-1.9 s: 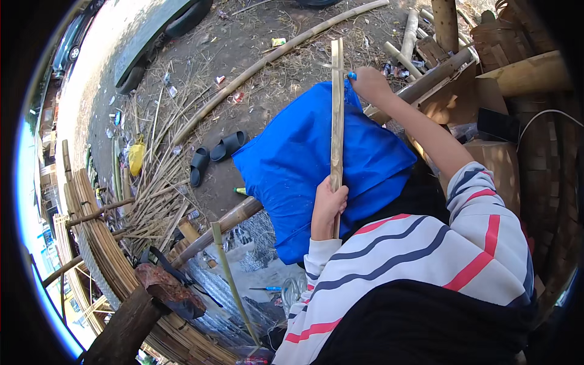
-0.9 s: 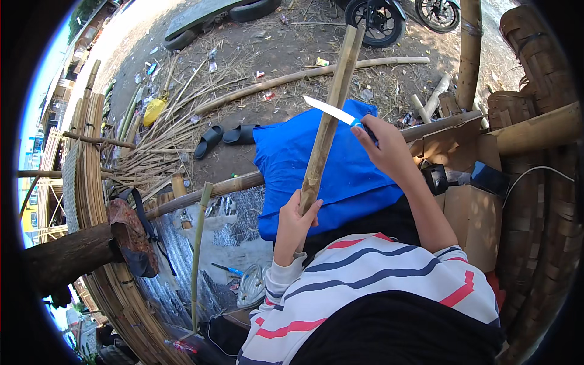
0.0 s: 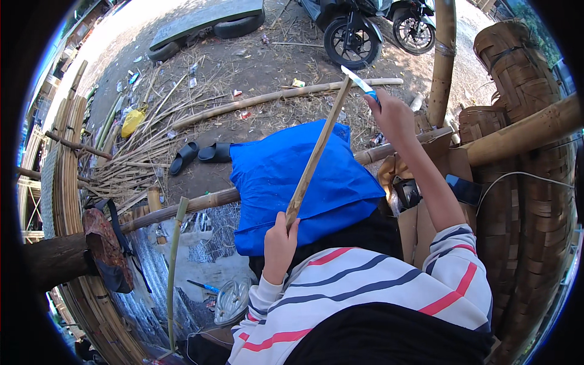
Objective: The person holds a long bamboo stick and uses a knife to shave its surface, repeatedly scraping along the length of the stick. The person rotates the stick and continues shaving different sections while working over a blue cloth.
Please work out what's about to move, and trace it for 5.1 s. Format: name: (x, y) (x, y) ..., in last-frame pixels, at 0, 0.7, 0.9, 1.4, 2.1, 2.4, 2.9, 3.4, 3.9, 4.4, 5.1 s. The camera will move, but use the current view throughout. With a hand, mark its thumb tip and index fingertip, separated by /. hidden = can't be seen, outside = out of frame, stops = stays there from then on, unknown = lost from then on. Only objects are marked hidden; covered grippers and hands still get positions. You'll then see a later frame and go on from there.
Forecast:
split bamboo stick: (317, 153) (308, 146) (310, 147) (317, 159) (300, 164) (313, 170) (214, 189) (232, 185) (287, 169) (298, 166) (307, 170)
knife with blue handle: (367, 89) (352, 93) (326, 135) (359, 90) (297, 185) (345, 134) (343, 148) (341, 140) (323, 162) (309, 191) (339, 139)
left hand: (297, 220)/(288, 224) (302, 224)/(295, 208) (305, 225)/(298, 207) (308, 228)/(302, 214) (304, 217)/(295, 209) (309, 217)/(301, 214) (234, 214)/(230, 216) (250, 213)/(245, 215) (293, 215)/(288, 210) (301, 218)/(297, 215) (305, 230)/(298, 229)
right hand: (365, 98)/(378, 104) (351, 111)/(367, 115) (334, 146)/(349, 142) (360, 103)/(372, 109) (301, 193)/(317, 191) (352, 140)/(355, 154) (343, 157)/(352, 161) (343, 147)/(350, 149) (319, 175)/(317, 169) (309, 197)/(321, 187) (334, 152)/(354, 155)

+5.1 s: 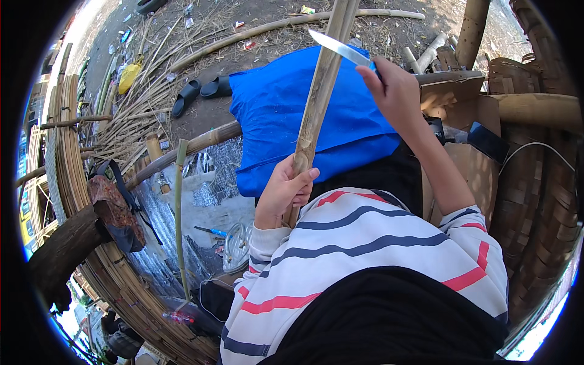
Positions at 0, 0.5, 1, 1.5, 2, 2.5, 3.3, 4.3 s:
split bamboo stick: (319, 96) (325, 88) (330, 94) (330, 92) (327, 91) (331, 77) (337, 88) (339, 98)
knife with blue handle: (360, 59) (332, 111) (372, 42) (350, 77) (333, 109) (341, 81) (351, 79) (376, 39)
left hand: (317, 168)/(308, 166) (319, 169)/(311, 168) (321, 177)/(313, 175) (321, 166)/(317, 160) (320, 162)/(314, 159) (322, 153)/(316, 142) (326, 160)/(320, 152) (324, 165)/(317, 159)
right hand: (353, 74)/(378, 81) (330, 122)/(356, 117) (364, 52)/(386, 66) (345, 86)/(370, 89) (332, 119)/(356, 111) (341, 87)/(362, 95) (350, 84)/(375, 86) (372, 47)/(394, 55)

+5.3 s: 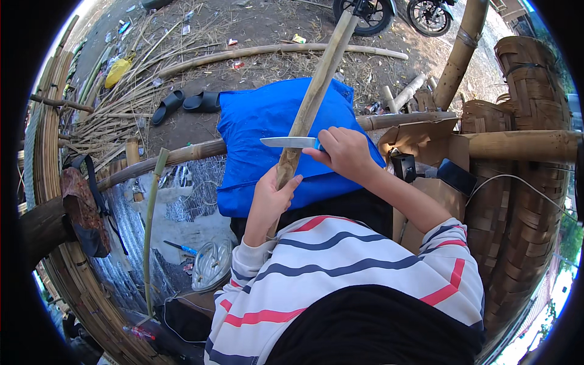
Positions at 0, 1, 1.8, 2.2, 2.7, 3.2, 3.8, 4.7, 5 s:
split bamboo stick: (306, 117) (319, 136) (308, 120) (301, 121) (298, 122) (327, 126) (319, 122) (303, 121) (300, 119)
knife with blue handle: (310, 142) (345, 93) (337, 83) (331, 82) (325, 75) (330, 80) (349, 97) (324, 79) (324, 72)
left hand: (300, 176)/(297, 171) (318, 166)/(313, 162) (310, 147)/(301, 151) (306, 152)/(298, 151) (304, 154)/(295, 153) (316, 173)/(311, 169) (317, 155)/(311, 155) (307, 154)/(299, 150) (304, 155)/(298, 150)
right hand: (307, 150)/(330, 145) (343, 95)/(352, 110) (334, 85)/(343, 93) (336, 77)/(338, 87) (331, 69)/(333, 80) (332, 81)/(333, 84) (344, 90)/(348, 102) (334, 72)/(334, 80) (332, 68)/(333, 76)

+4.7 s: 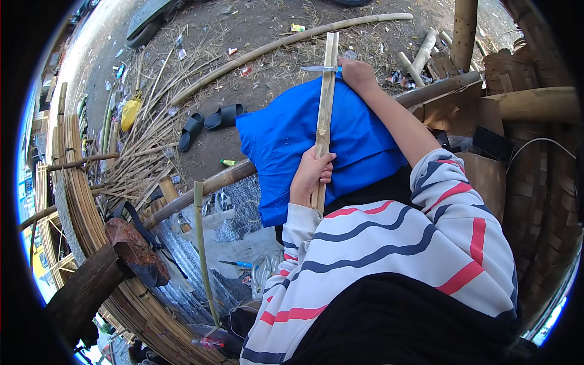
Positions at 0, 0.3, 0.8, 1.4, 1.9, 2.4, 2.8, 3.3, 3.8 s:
split bamboo stick: (324, 123) (321, 121) (316, 120) (317, 122) (315, 119) (339, 122) (342, 125) (340, 132) (340, 137)
knife with blue handle: (334, 69) (333, 61) (328, 55) (331, 45) (325, 44) (370, 19) (382, 45) (362, 71) (368, 70)
left hand: (336, 155)/(328, 153) (334, 157)/(327, 153) (331, 157)/(323, 155) (330, 158)/(322, 156) (328, 159)/(320, 157) (342, 174)/(332, 173) (346, 171)/(339, 168) stops
right hand: (342, 60)/(346, 67) (339, 55)/(343, 62) (333, 47)/(338, 57) (336, 38)/(336, 47) (333, 35)/(333, 42) (370, 22)/(373, 30) (369, 50)/(382, 62) (367, 78)/(375, 79) (365, 70)/(374, 86)

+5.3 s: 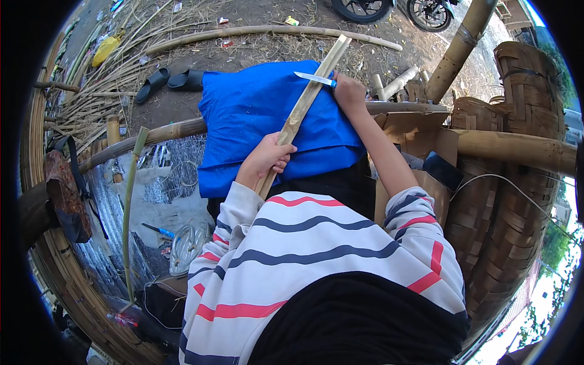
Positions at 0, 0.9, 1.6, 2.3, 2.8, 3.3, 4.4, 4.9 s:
split bamboo stick: (299, 112) (325, 126) (313, 108) (312, 110) (307, 112) (312, 115) (303, 110) (300, 111)
knife with blue handle: (328, 82) (369, 66) (343, 82) (335, 87) (338, 84) (367, 74) (344, 55) (343, 48)
left hand: (296, 149)/(293, 142) (301, 179)/(299, 172) (299, 146)/(287, 146) (300, 145)/(290, 148) (301, 144)/(296, 146) (302, 149)/(298, 147) (297, 143)/(294, 144) (298, 142)/(293, 142)
right hand: (333, 74)/(338, 83) (366, 68)/(367, 72) (344, 84)/(349, 89) (343, 84)/(346, 89) (347, 80)/(350, 84) (361, 78)/(360, 87) (351, 61)/(350, 66) (351, 55)/(350, 60)

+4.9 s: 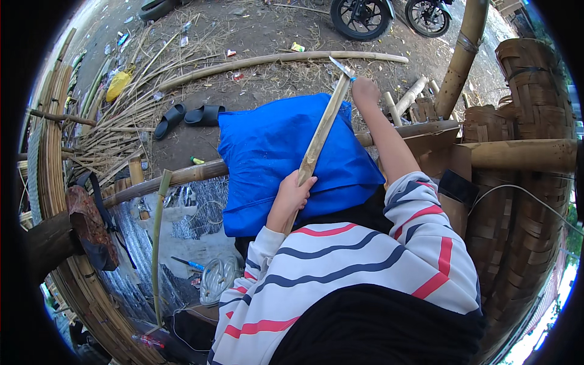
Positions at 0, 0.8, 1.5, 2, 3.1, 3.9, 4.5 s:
split bamboo stick: (316, 148) (312, 147) (326, 147) (320, 145) (305, 137) (329, 143) (339, 142)
knife with blue handle: (350, 76) (346, 72) (379, 104) (340, 130) (333, 83) (377, 75) (366, 119)
left hand: (316, 178)/(311, 178) (313, 176)/(308, 177) (318, 185)/(314, 186) (320, 175)/(314, 176) (308, 168)/(303, 170) (310, 195)/(306, 197) (333, 170)/(329, 170)
right hand: (359, 83)/(358, 87) (355, 76)/(354, 80) (375, 103)/(375, 108) (346, 123)/(352, 128) (344, 83)/(343, 88) (381, 79)/(380, 81) (361, 123)/(366, 132)

